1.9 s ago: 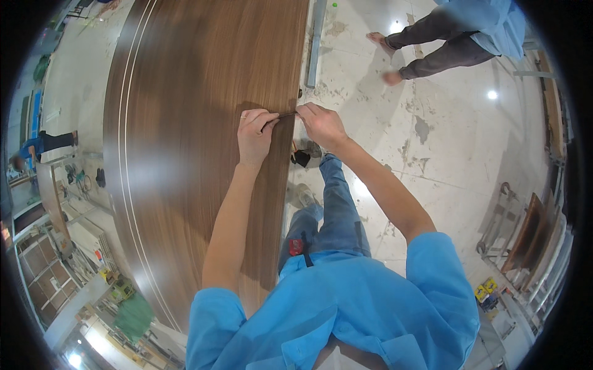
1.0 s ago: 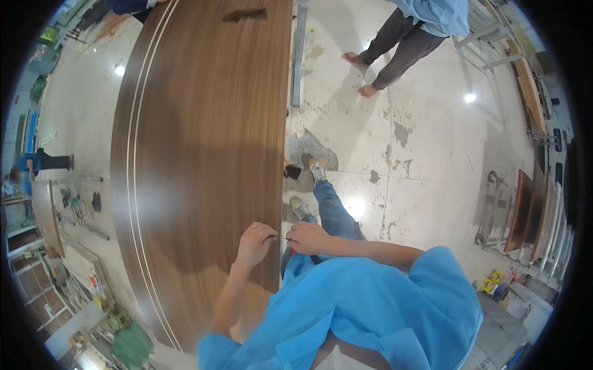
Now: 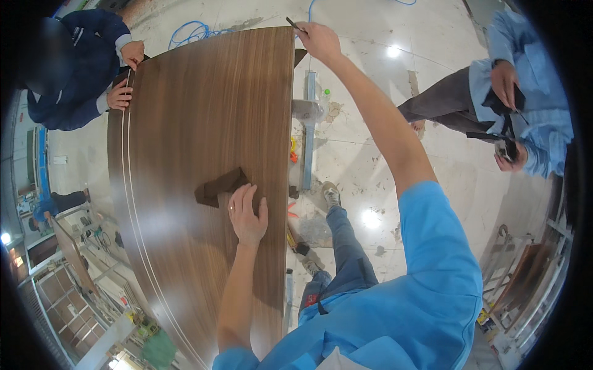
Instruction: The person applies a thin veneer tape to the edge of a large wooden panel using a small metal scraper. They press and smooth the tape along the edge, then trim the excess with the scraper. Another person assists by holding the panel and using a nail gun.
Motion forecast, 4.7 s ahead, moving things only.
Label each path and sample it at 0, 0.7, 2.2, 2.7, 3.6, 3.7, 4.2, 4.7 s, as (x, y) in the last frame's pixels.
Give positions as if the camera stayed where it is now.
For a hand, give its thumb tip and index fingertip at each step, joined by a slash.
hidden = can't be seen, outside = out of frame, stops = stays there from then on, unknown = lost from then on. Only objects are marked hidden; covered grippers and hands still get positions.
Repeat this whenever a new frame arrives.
small thin metal scraper blade: (295, 25) (295, 43) (297, 44) (281, 146) (285, 27) (288, 33) (281, 172) (280, 228)
left hand: (262, 200)/(253, 186) (262, 207)/(254, 195) (262, 205)/(254, 192) (264, 201)/(256, 187) (289, 107)/(282, 84) (286, 172)/(277, 148) (260, 282)/(244, 270) (257, 280)/(244, 268)
right hand: (297, 32)/(299, 29) (299, 62)/(287, 53) (300, 56)/(296, 54) (296, 139)/(282, 129) (292, 34)/(293, 33) (290, 43)/(289, 39) (297, 171)/(283, 161) (291, 229)/(283, 223)

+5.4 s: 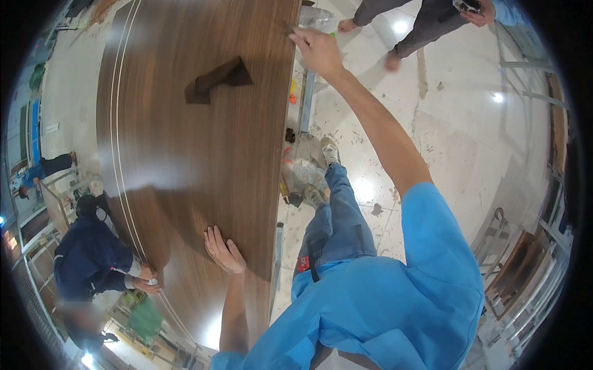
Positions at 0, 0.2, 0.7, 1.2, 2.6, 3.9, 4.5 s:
small thin metal scraper blade: (290, 31) (284, 99) (286, 48) (285, 85) (291, 68) (280, 183) (289, 15)
left hand: (229, 241)/(215, 228) (228, 241)/(214, 227) (226, 235)/(213, 221) (228, 235)/(215, 223) (279, 94)/(271, 72) (265, 183)/(268, 175) (281, 128)/(284, 106)
right hand: (298, 46)/(294, 42) (291, 114)/(281, 99) (290, 64)/(283, 57) (289, 102)/(284, 93) (307, 73)/(306, 67) (294, 186)/(290, 180) (293, 24)/(292, 15)

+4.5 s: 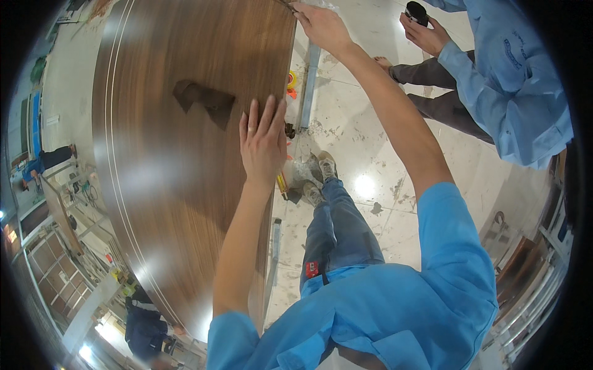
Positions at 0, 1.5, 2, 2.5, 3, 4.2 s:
small thin metal scraper blade: (290, 7) (266, 209) (261, 208) (267, 192) (265, 185) (261, 263)
left hand: (279, 127)/(282, 104) (224, 260)/(210, 249) (224, 282)/(211, 272) stops
right hand: (294, 17)/(293, 8) (281, 209)/(268, 201) (276, 214)/(263, 204) (279, 201)/(268, 194) (275, 197)/(264, 188) (272, 258)/(262, 250)

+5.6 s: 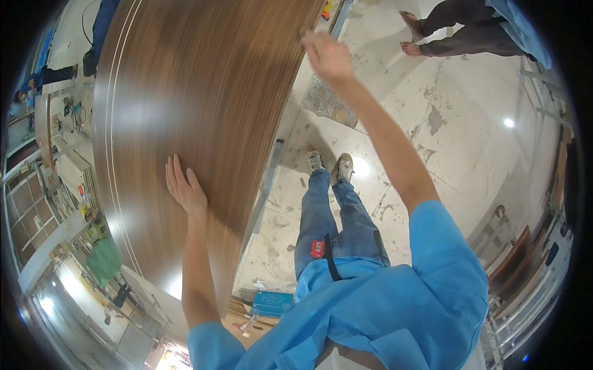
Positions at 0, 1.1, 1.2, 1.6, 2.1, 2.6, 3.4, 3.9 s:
small thin metal scraper blade: (305, 36) (294, 69) (305, 46) (260, 158) (257, 170) (271, 142) (262, 176) (241, 228)
left hand: (188, 171)/(175, 157) (189, 169)/(176, 155) (189, 169)/(176, 156) (191, 165)/(177, 152) (191, 160)/(177, 148) (190, 162)/(176, 149) (193, 163)/(180, 148) (188, 241)/(176, 231)
right hand: (303, 59)/(295, 42) (287, 99)/(285, 85) (293, 74)/(294, 63) (272, 161)/(262, 151) (267, 179)/(255, 166) (274, 153)/(266, 141) (264, 187)/(257, 175) (252, 229)/(240, 220)

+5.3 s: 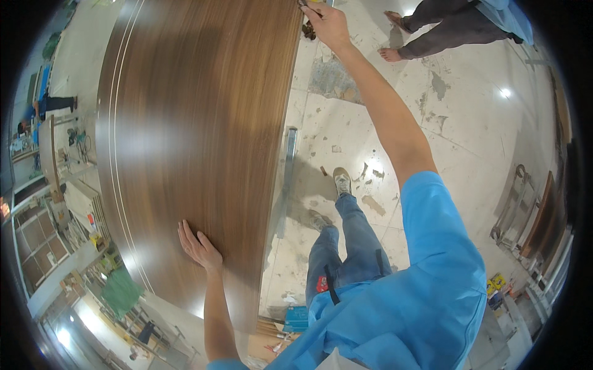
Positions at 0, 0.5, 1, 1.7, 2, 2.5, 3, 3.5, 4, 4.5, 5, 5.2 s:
small thin metal scraper blade: (309, 7) (263, 228) (266, 218) (269, 229) (260, 247) (297, 47) (261, 248) (268, 191) (265, 217) (265, 242) (271, 208) (280, 148)
left hand: (199, 234)/(184, 222) (200, 229)/(185, 218) (200, 223)/(185, 213) (200, 268)/(187, 259) (201, 267)/(186, 258) (194, 260)/(179, 255) unknown
right hand: (303, 8)/(304, 8) (276, 229)/(261, 221) (275, 231)/(262, 220) (274, 234)/(263, 226) (272, 256)/(261, 247) (296, 57)/(297, 52) (273, 258)/(260, 251) (277, 199)/(268, 189) (273, 224)/(269, 219) (271, 251)/(260, 245) (275, 215)/(271, 207) (279, 154)/(282, 144)

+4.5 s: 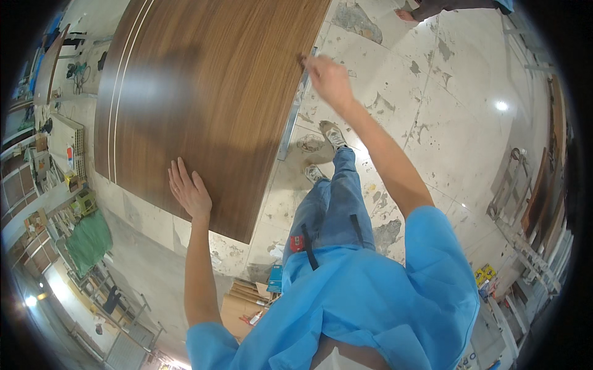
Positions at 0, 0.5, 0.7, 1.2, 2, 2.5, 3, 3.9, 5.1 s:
small thin metal scraper blade: (305, 60) (316, 32) outside (268, 161) (277, 120) (258, 160) (251, 217) (314, 50) (274, 209)
left hand: (194, 174)/(179, 160) (192, 177)/(178, 164) (192, 179)/(177, 166) (193, 174)/(179, 161) (197, 166)/(180, 154) (197, 164)/(180, 152) (195, 166)/(179, 153) (194, 174)/(178, 160) (252, 230)/(244, 213)
right hand: (307, 78)/(298, 63) (319, 39)/(315, 33) outside (280, 174)/(266, 163) (289, 141)/(283, 127) (274, 182)/(265, 169) (256, 225)/(249, 215) (315, 55)/(314, 49) (278, 213)/(274, 207)

